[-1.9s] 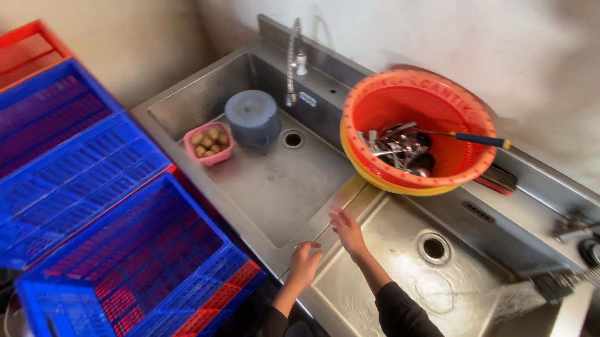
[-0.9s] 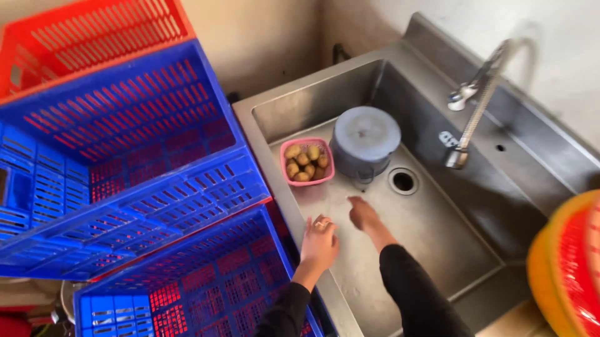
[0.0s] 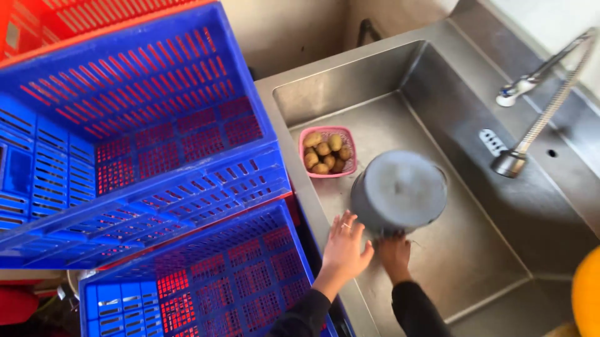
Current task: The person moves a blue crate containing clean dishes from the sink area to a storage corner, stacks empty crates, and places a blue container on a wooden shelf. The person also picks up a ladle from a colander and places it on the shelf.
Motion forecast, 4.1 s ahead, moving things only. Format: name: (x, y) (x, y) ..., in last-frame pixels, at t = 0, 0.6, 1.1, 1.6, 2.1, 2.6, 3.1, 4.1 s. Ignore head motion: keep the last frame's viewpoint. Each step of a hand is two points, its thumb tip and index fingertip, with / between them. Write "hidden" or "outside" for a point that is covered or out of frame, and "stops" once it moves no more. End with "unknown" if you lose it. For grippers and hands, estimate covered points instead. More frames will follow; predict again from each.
light blue enamel pot: (398, 194) (414, 243) (539, 318) outside outside outside hidden hidden
left hand: (368, 243)/(360, 227) (381, 303)/(381, 293) outside outside outside outside unknown
right hand: (378, 240)/(386, 238) (396, 277)/(405, 271) outside outside outside outside outside unknown

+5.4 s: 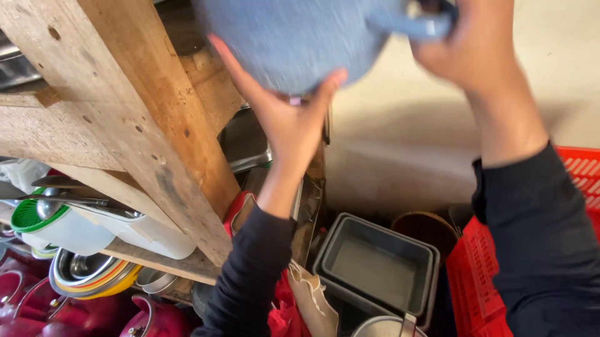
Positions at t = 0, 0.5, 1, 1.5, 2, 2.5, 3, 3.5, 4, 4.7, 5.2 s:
light blue enamel pot: (295, 37) (283, 5) (264, 6) (249, 7) outside (244, 4) (244, 4) (244, 4) hidden hidden hidden
left hand: (341, 80)/(217, 51) (319, 19)/outside (226, 23)/(232, 4) (267, 25)/outside (269, 31)/outside (276, 75)/(263, 16) (312, 145)/(297, 96) outside/(359, 315) outside outside unknown

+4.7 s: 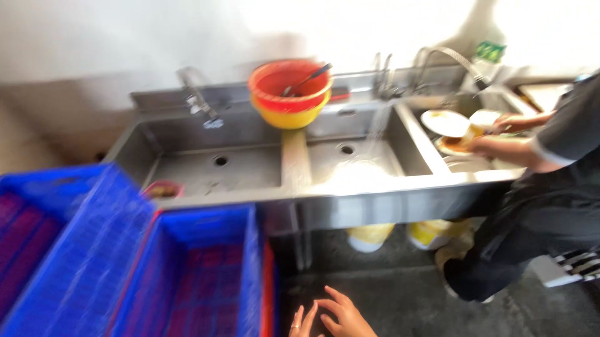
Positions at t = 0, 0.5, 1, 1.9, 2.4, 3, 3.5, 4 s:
left hand: (325, 331)/(320, 299) (369, 277)/(365, 251) (368, 223)/(363, 201) (355, 157)/(361, 158) (359, 143)/(366, 142) (360, 142)/(362, 142) (365, 149)/(365, 152) (344, 167)/(338, 167)
right hand: (324, 322)/(319, 305) (379, 249)/(374, 242) (370, 194)/(366, 192) (367, 142)/(362, 144) (366, 141)/(363, 143) (370, 135)/(365, 139) (368, 151)/(367, 156) (370, 163)/(369, 159)

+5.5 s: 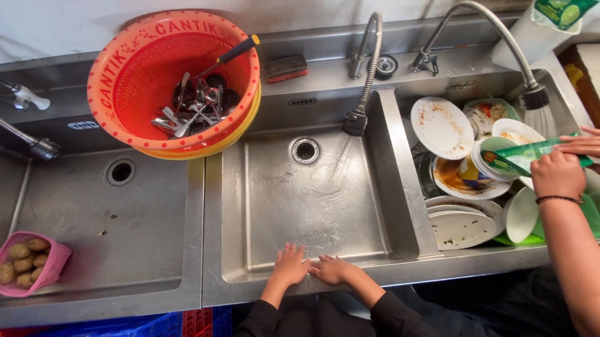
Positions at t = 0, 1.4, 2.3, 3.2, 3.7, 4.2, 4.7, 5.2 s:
left hand: (309, 261)/(302, 245) (324, 224)/(320, 207) (306, 223)/(298, 208) (310, 225)/(303, 212) (313, 230)/(310, 225) (312, 238)/(308, 231) (306, 232)/(305, 221) (307, 227)/(308, 217)
right hand: (311, 271)/(311, 263) (324, 231)/(321, 209) (305, 229)/(299, 211) (310, 231)/(303, 212) (312, 236)/(307, 220) (311, 246)/(306, 228) (309, 241)/(308, 223) (315, 236)/(312, 217)

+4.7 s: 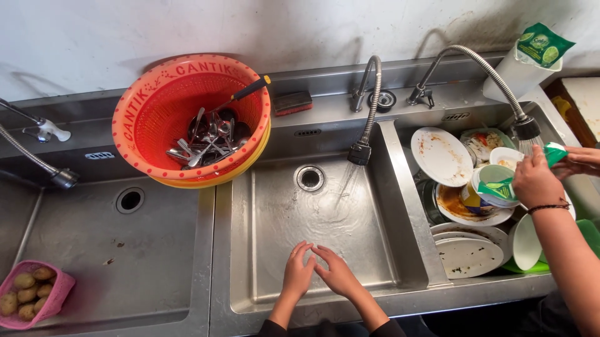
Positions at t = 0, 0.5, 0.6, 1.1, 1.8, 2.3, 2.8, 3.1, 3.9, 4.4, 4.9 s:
left hand: (312, 256)/(311, 245) (313, 251)/(313, 241) (312, 252)/(312, 242) (306, 265)/(304, 259) (303, 267)/(300, 266) (309, 260)/(308, 263) (317, 256)/(317, 257) (312, 254)/(312, 253) (314, 227)/(319, 227) (324, 191)/(332, 200) (314, 223)/(316, 228)
right hand: (315, 265)/(314, 248) (321, 260)/(317, 241) (321, 260)/(317, 242) (317, 271)/(310, 257) (311, 269)/(306, 266) (311, 264)/(315, 268) (323, 250)/(322, 257) (356, 221)/(350, 224) (346, 191)/(350, 199) (332, 205)/(322, 198) (320, 233)/(308, 230)

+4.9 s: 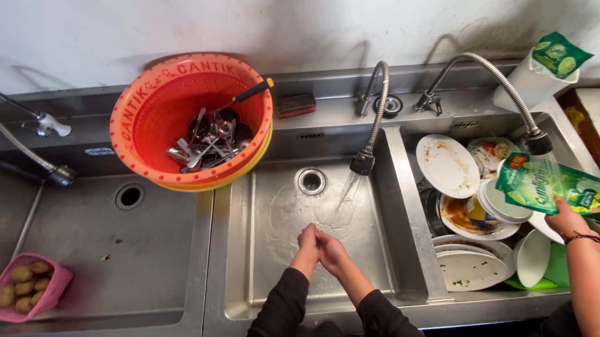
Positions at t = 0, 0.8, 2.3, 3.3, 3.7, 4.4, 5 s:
left hand: (313, 223)/(315, 227) (294, 247)/(296, 251) (281, 245)/(286, 250) (257, 243)/(261, 249) (258, 243)/(262, 250) (259, 246)/(264, 250) (263, 250)/(269, 252)
right hand: (318, 233)/(307, 230) (300, 256)/(289, 257) (290, 254)/(280, 254) (262, 254)/(258, 251) (257, 254)/(254, 252) (261, 255)/(257, 254) (264, 255)/(261, 253)

